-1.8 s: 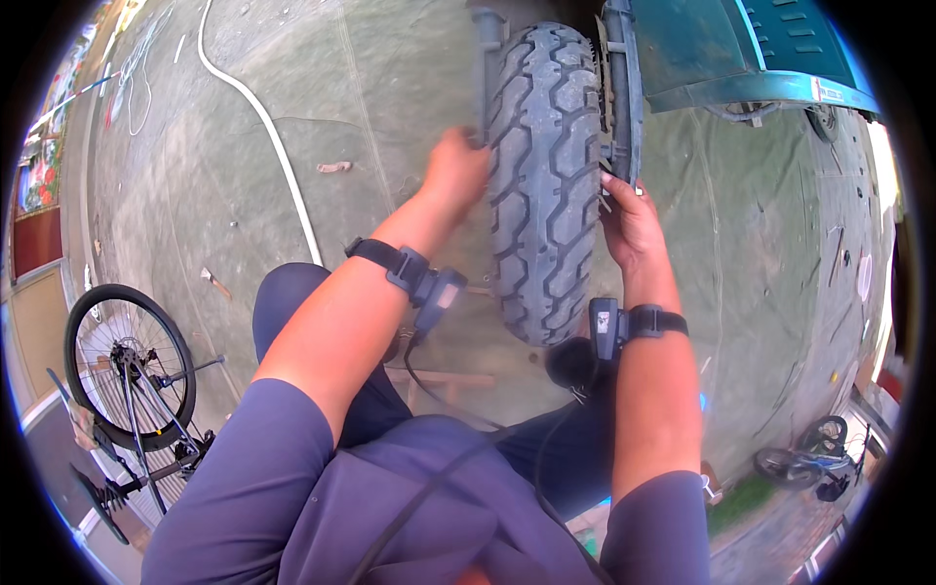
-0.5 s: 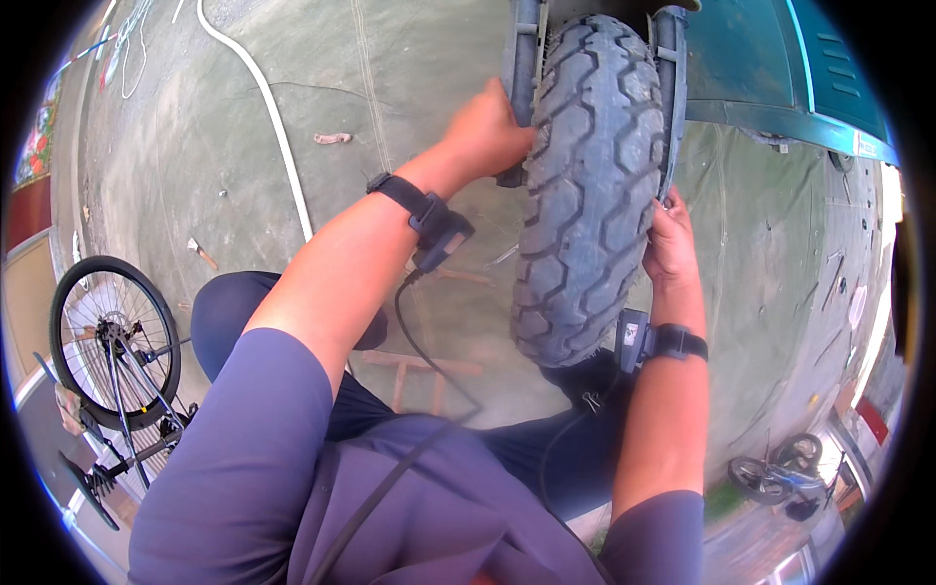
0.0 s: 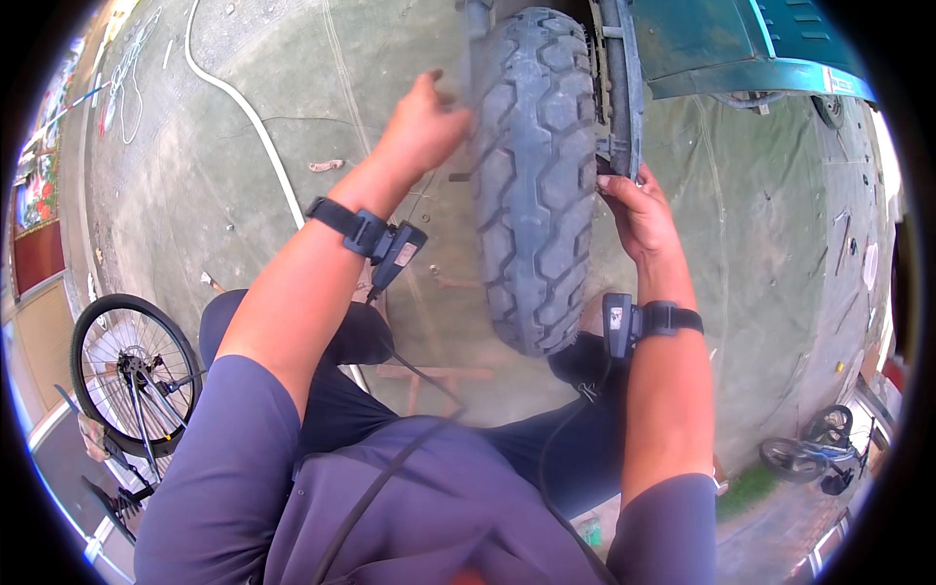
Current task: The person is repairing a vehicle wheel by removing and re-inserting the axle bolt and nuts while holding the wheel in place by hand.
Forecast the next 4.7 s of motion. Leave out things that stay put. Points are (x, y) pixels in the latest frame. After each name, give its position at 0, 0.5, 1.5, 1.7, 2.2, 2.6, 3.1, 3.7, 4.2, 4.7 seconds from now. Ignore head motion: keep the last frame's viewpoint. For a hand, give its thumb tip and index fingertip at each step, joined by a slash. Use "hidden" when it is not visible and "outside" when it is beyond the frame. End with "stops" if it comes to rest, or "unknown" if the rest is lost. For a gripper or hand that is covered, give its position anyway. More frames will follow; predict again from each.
wheel with treaded tire and rusty rim: (535, 181) (551, 282) (551, 282) (537, 193) (527, 188) stops
left hand: (459, 105)/(446, 80) (620, 211)/(619, 174) (564, 235)/(534, 106) (556, 217)/(456, 105) (547, 200)/(553, 166) (551, 221)/(555, 170) (548, 223)/(554, 174) (545, 206)/(550, 168) (554, 216)/(554, 166) (550, 206)/(556, 165)
right hand: (606, 178)/(605, 151) (603, 177)/(601, 146) (635, 165)/(623, 193) (635, 166)/(624, 193) (640, 168)/(631, 197) (632, 165)/(623, 171) (639, 176)/(634, 174) (638, 184)/(633, 179) stops

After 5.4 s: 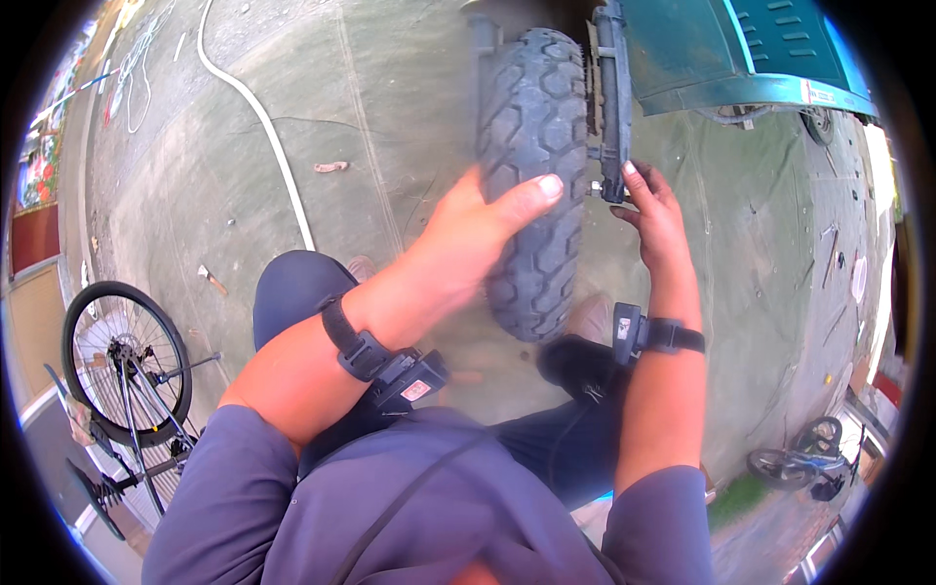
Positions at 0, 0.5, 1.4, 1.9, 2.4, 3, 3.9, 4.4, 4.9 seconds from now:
wheel with treaded tire and rusty rim: (534, 181) (563, 182) (563, 182) (563, 182) (541, 184) (541, 182) (535, 182) stops
long metal axle bolt: (605, 187) (464, 185) (498, 181) (635, 191) (631, 194) (635, 193) (660, 197) stops
left hand: (553, 174)/(561, 162) (382, 192)/(402, 201) (446, 119)/(509, 125) (417, 103)/(442, 116) (529, 139)/(543, 147) (548, 153)/(564, 157) (550, 169)/(563, 165) (551, 175)/(565, 171) (555, 176)/(570, 168)
right hand: (630, 164)/(625, 164) (634, 175)/(642, 170) (700, 202)/(682, 196) (664, 185)/(653, 190) (652, 183)/(642, 188) (652, 184)/(644, 190) (661, 193)/(642, 202) (567, 211)/(573, 195) (580, 193)/(570, 184)

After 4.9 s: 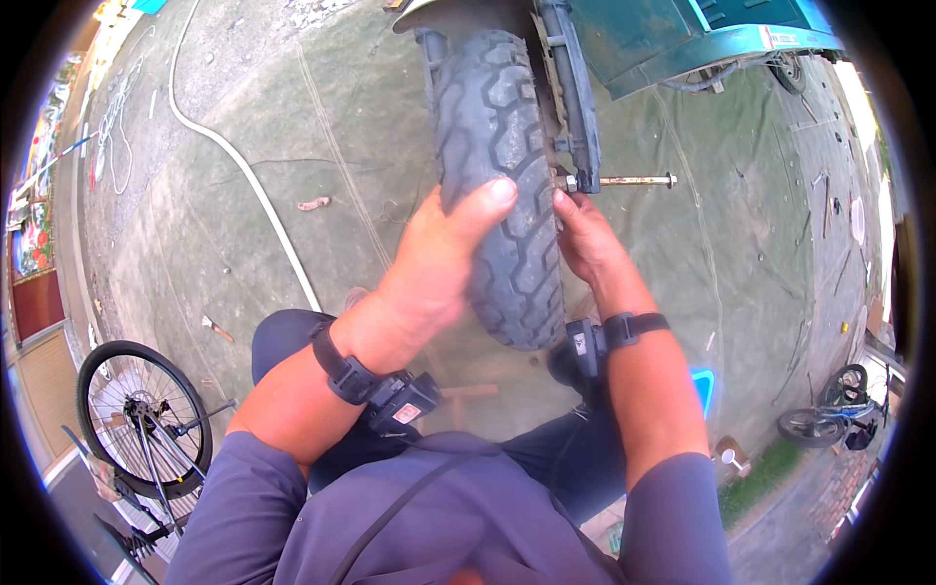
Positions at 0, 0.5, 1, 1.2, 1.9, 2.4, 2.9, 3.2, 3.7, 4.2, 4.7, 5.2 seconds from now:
wheel with treaded tire and rusty rim: (500, 189) (494, 187) (494, 186) (540, 178) hidden hidden hidden (581, 174) (514, 187) (502, 191) stops
short rusty spacer sleeve: (468, 191) (468, 191) (468, 191) (468, 191) (498, 189) (517, 194) (524, 195) (502, 197) (469, 201) (441, 205) stops
left hand: (506, 180)/(528, 168) (484, 151)/(517, 149) (504, 187)/(519, 177) (531, 227)/(512, 194) (474, 193)/(484, 214) (501, 178)/(513, 179) (506, 177)/(514, 180) (503, 193)/(517, 194) (451, 190)/(483, 197) (475, 210)/(505, 203) (486, 210)/(512, 196) (496, 208)/(521, 197)

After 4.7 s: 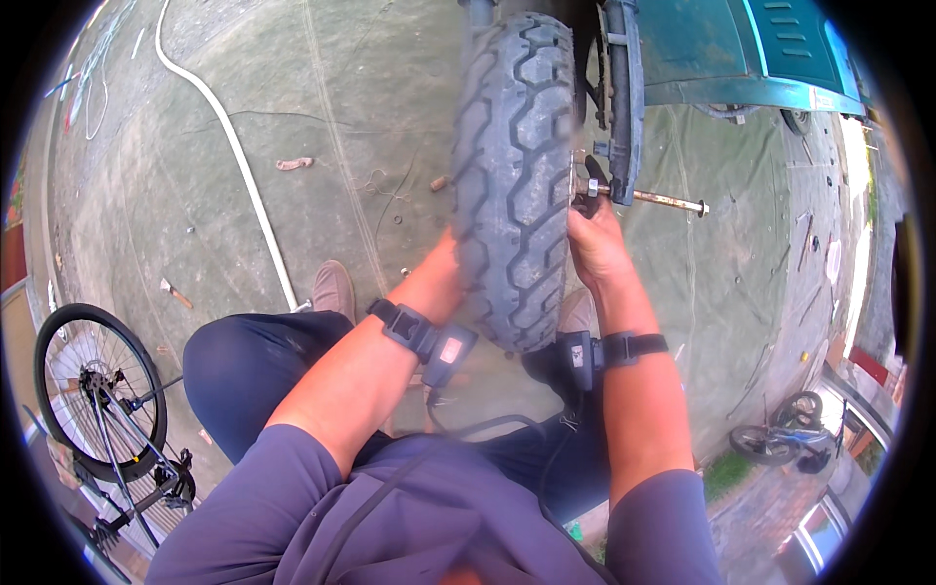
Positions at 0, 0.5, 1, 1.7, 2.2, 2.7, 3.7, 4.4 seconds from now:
wheel with treaded tire and rusty rim: (513, 183) (517, 183) (520, 184) (528, 184) (525, 185) (526, 185) (535, 177) (574, 177)
left hand: (508, 202)/(531, 189) (519, 201)/(538, 191) (536, 179)/(550, 174) (535, 190)/(551, 184) (536, 193)/(554, 188) (537, 191)/(554, 189) (555, 154)/(570, 157) (516, 193)/(526, 200)
right hand: (555, 212)/(567, 170) (562, 221)/(572, 178) (564, 214)/(575, 173) (577, 198)/(584, 172) (577, 209)/(585, 171) (583, 211)/(590, 169) (470, 329)/(617, 192) (518, 302)/(626, 210)

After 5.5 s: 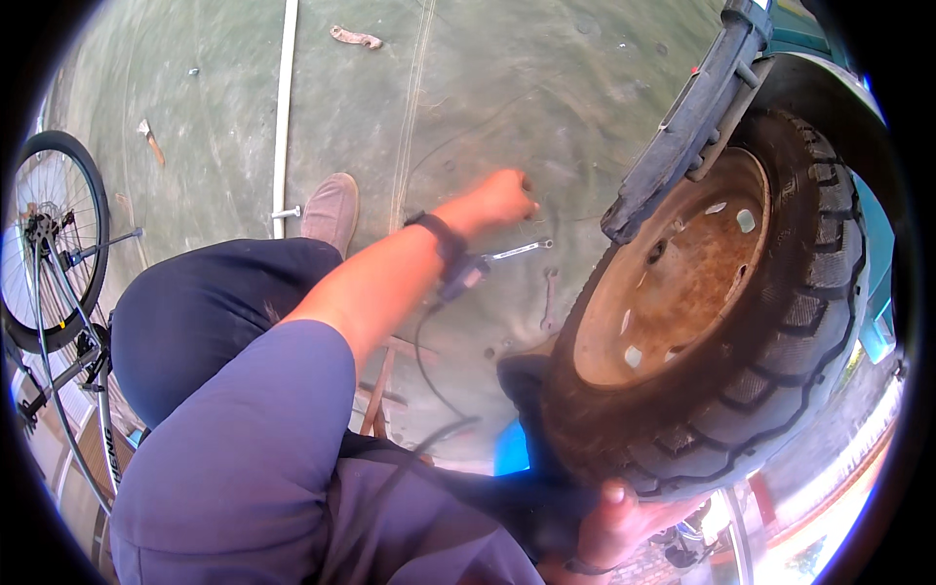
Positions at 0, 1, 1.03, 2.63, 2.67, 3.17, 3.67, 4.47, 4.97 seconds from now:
wheel with treaded tire and rusty rim: (705, 300) (701, 314) (702, 315) (706, 346) (707, 332) (704, 331) (707, 325) (714, 301) (714, 300)
short rusty spacer sleeve: (526, 196) (638, 241) (638, 243) (649, 237) (648, 237) (642, 239) (645, 234) stops
left hand: (531, 205)/(530, 195) (641, 240)/(638, 227) (640, 240)/(638, 229) (646, 235)/(649, 230) stops
right hand: (613, 492)/(730, 442) (640, 491)/(758, 412) (640, 491)/(758, 412) (639, 489)/(740, 386) (682, 488)/(754, 389) (810, 407)/(794, 372) (824, 413)/(813, 356) (801, 362)/(779, 321) (807, 347)/(783, 309)

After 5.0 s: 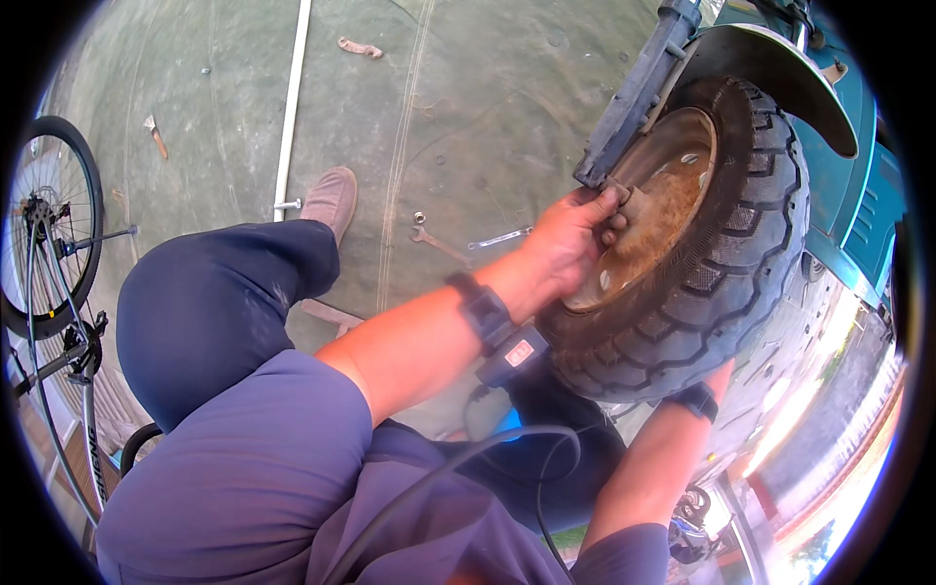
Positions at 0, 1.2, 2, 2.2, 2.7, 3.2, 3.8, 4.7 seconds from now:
wheel with treaded tire and rusty rim: (679, 240) (675, 231) (684, 278) (684, 278) (675, 290) (685, 306) (690, 318) (692, 304)
short rusty spacer sleeve: (616, 193) (613, 192) (593, 175) hidden hidden hidden hidden hidden
left hand: (610, 190)/(615, 193) (610, 190)/(615, 192) (561, 171)/(561, 172) (590, 107)/(563, 97) (746, 259)/(700, 104) (664, 350)/(608, 177) (766, 284)/(729, 224) (749, 303)/(728, 238)

